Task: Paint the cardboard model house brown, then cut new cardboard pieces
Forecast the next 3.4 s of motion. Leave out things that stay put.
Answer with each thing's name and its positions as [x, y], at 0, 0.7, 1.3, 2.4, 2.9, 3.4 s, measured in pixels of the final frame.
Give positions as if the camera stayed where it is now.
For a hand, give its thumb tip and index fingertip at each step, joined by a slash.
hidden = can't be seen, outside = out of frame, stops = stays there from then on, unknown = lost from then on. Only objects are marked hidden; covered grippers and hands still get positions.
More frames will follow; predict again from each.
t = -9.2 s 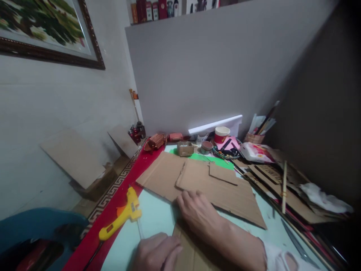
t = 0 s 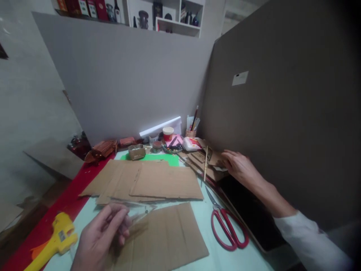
clear plastic set square: [134, 212] outside outside outside outside outside
left hand: [127, 211]/[126, 215] outside outside outside unknown
right hand: [216, 160]/[216, 155] outside outside unknown

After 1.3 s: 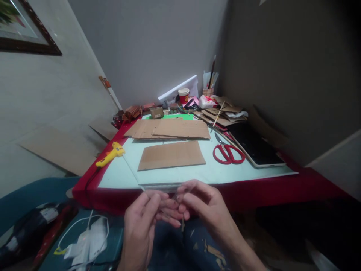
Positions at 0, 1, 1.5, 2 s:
clear plastic set square: [166, 193] [150, 183] [135, 190] [134, 187]
left hand: [162, 193]/[167, 195] [137, 190]/[145, 195] [119, 198]/[128, 202] [122, 191]/[129, 196]

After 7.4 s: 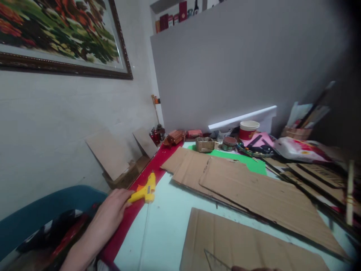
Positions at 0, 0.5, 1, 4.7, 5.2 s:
left hand: [128, 198]/[136, 196] [134, 214]/[140, 199] unknown

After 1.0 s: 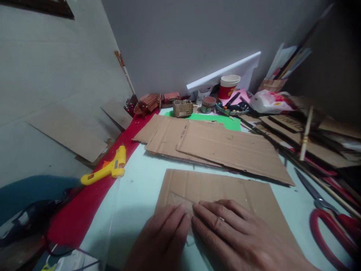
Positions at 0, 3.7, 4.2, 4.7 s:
black pen with orange end: hidden hidden [252, 51] [257, 115]
small black pen cap: hidden hidden [230, 67] [216, 95]
right hand: [217, 242]/[191, 217] [226, 102]/[225, 97] [244, 66]/[240, 64] [246, 84]/[228, 98]

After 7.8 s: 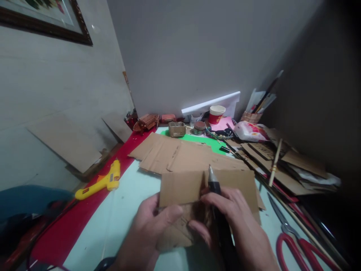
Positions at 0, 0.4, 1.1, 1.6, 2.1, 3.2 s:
clear plastic set square: [183, 218] [185, 210] [182, 212] [185, 219] [187, 220] [185, 217]
rectangular cardboard piece: [208, 202] [210, 199] [215, 212] [212, 225] [212, 228] [223, 232]
black pen with orange end: [221, 222] [229, 219] [219, 222] [251, 220] [244, 220] [240, 227]
left hand: [181, 200]/[177, 189] [183, 203]/[183, 184] [178, 197]/[178, 188] [180, 196]/[182, 187] [182, 199]/[178, 186] [183, 198]/[175, 184]
right hand: [200, 213]/[201, 199] [205, 207]/[205, 192] [203, 212]/[196, 198] [216, 205]/[219, 183] [212, 232]/[214, 180] [209, 230]/[208, 204]

